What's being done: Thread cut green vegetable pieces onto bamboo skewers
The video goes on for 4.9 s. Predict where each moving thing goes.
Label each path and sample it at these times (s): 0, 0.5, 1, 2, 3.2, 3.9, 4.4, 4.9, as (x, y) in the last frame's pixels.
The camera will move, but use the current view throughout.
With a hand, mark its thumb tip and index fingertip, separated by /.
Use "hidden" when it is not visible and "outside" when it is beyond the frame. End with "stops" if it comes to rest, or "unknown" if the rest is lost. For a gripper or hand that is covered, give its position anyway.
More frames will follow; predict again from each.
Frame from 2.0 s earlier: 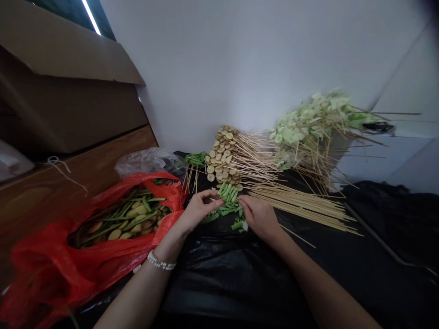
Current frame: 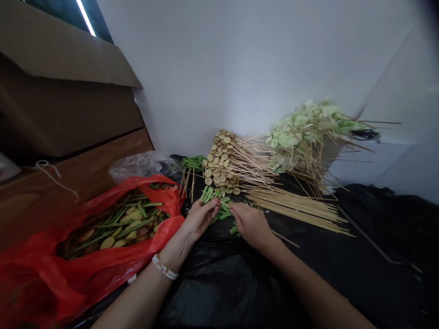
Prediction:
bamboo skewer loaded with green stems: (228, 205) (229, 205) (229, 207) (230, 209) (231, 207) (232, 209) (238, 198) (237, 200)
left hand: (220, 200)/(216, 199) (225, 206)/(223, 201) (224, 205)/(222, 204) (217, 199)/(217, 197) (211, 193)/(213, 193) (214, 198)/(214, 197) (221, 210)/(217, 210) (214, 223)/(215, 221)
right hand: (232, 211)/(227, 210) (235, 211)/(230, 214) (236, 212)/(231, 215) (235, 213)/(232, 218) (236, 211)/(233, 215) (236, 212)/(233, 219) (243, 203)/(240, 206) (242, 204)/(238, 208)

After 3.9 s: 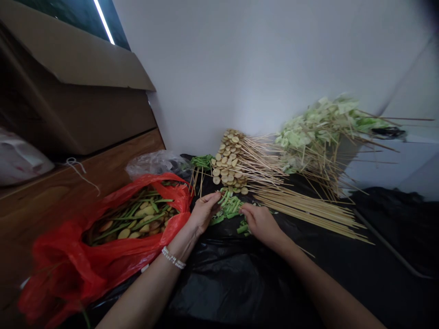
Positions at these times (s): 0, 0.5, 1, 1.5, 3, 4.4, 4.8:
bamboo skewer loaded with green stems: (239, 207) (247, 197) (245, 198) (245, 198) (240, 205) (234, 188) (235, 182)
cut green stem piece: hidden hidden (219, 214) (220, 200) (218, 193) (213, 167) (221, 155)
left hand: (222, 195)/(222, 195) (229, 208)/(225, 208) (221, 220)/(222, 219) (222, 196)/(220, 196) (219, 194)/(217, 195) (215, 190)/(220, 190) (247, 220)/(247, 210)
right hand: (243, 211)/(241, 217) (251, 202)/(248, 205) (250, 203)/(246, 206) (249, 203)/(244, 204) (246, 210)/(241, 213) (247, 203)/(242, 207) (245, 203)/(238, 201)

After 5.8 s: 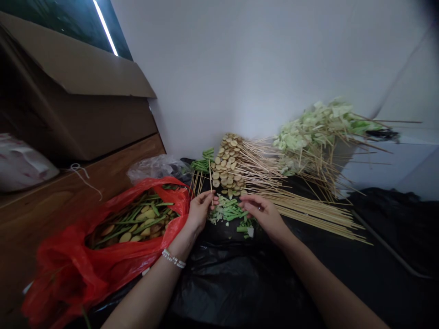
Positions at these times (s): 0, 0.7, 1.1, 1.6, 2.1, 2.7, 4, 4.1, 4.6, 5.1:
thin bamboo skewer: hidden hidden hidden (300, 215) (285, 211) (285, 224) (282, 230) (282, 231) (280, 234) (281, 224)
cut green stem piece: hidden hidden hidden hidden (217, 202) (224, 201) (226, 203) (226, 204) (234, 212) (239, 200)
left hand: (217, 194)/(216, 193) (219, 201)/(218, 193) (218, 207)/(219, 205) (213, 211)/(218, 201) (218, 204)/(221, 198) (225, 202)/(225, 198) (226, 204)/(225, 201) (227, 204)/(226, 202) (234, 211)/(232, 210) (233, 211)/(232, 211)
right hand: (244, 204)/(240, 200) (254, 201)/(250, 200) (274, 202)/(273, 205) (276, 208)/(273, 207) (260, 206)/(255, 204) (249, 212)/(241, 206) (248, 215)/(240, 212) (248, 216)/(240, 213) (245, 218)/(238, 217) (250, 206)/(247, 206)

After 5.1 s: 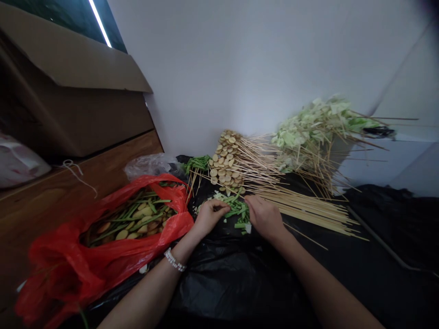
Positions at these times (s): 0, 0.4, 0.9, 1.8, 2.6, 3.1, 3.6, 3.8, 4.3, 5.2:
thin bamboo skewer: (278, 220) (277, 220) (276, 221) (277, 222) (276, 224) stops
cut green stem piece: hidden hidden (223, 205) (219, 192) (220, 195) (222, 198) (223, 199) (228, 203) stops
left hand: (230, 208)/(230, 208) (230, 218)/(232, 212) (228, 209)/(231, 206) (220, 195)/(222, 193) (222, 198)/(224, 196) (223, 200)/(225, 198) (226, 203)/(226, 203) (229, 205)/(229, 205) (232, 206)/(228, 207) (231, 204)/(233, 210)
right hand: (247, 203)/(244, 203) (246, 204)/(243, 204) (246, 205)/(242, 204) (246, 209)/(240, 206) (245, 210)/(238, 207) (244, 210)/(238, 210) (245, 213)/(237, 210) (243, 212)/(236, 209) (240, 212)/(236, 213) (242, 214)/(236, 213)

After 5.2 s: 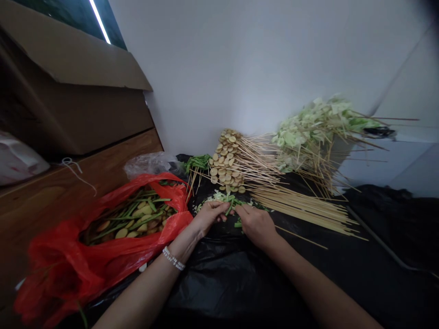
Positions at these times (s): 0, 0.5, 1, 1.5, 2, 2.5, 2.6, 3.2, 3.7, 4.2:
cut green stem piece: (230, 205) (234, 193) (234, 193) hidden hidden hidden hidden hidden hidden hidden
cut green stem piece: hidden hidden (222, 201) (217, 193) (217, 192) (218, 193) (218, 193) (223, 199) (234, 190) (234, 190)
left hand: (232, 204)/(233, 209) (227, 214)/(232, 212) (227, 204)/(225, 201) (221, 197)/(218, 194) (218, 193)/(218, 192) (216, 195)/(216, 192) (216, 195)/(216, 192) (223, 198)/(221, 197) (232, 205)/(231, 203) (241, 227)/(245, 223)
right hand: (242, 214)/(236, 213) (248, 204)/(243, 202) (248, 205)/(243, 203) (244, 209)/(239, 206) (244, 209)/(240, 208) (244, 208)/(239, 207) (244, 209)/(239, 207) (244, 211)/(239, 210) (249, 204)/(245, 202) (249, 203)/(244, 201)

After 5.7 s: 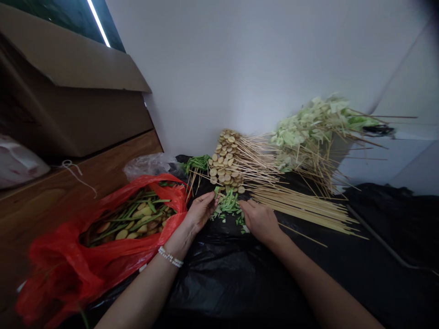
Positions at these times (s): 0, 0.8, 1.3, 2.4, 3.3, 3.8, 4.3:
cut green stem piece: (216, 194) (224, 200) (225, 201) (231, 189) hidden hidden hidden
cut green stem piece: hidden hidden hidden (231, 212) (216, 193) stops
left hand: (216, 194)/(216, 194) (224, 202)/(222, 200) (227, 202)/(223, 201) (234, 217)/(236, 213) (216, 195)/(215, 192) stops

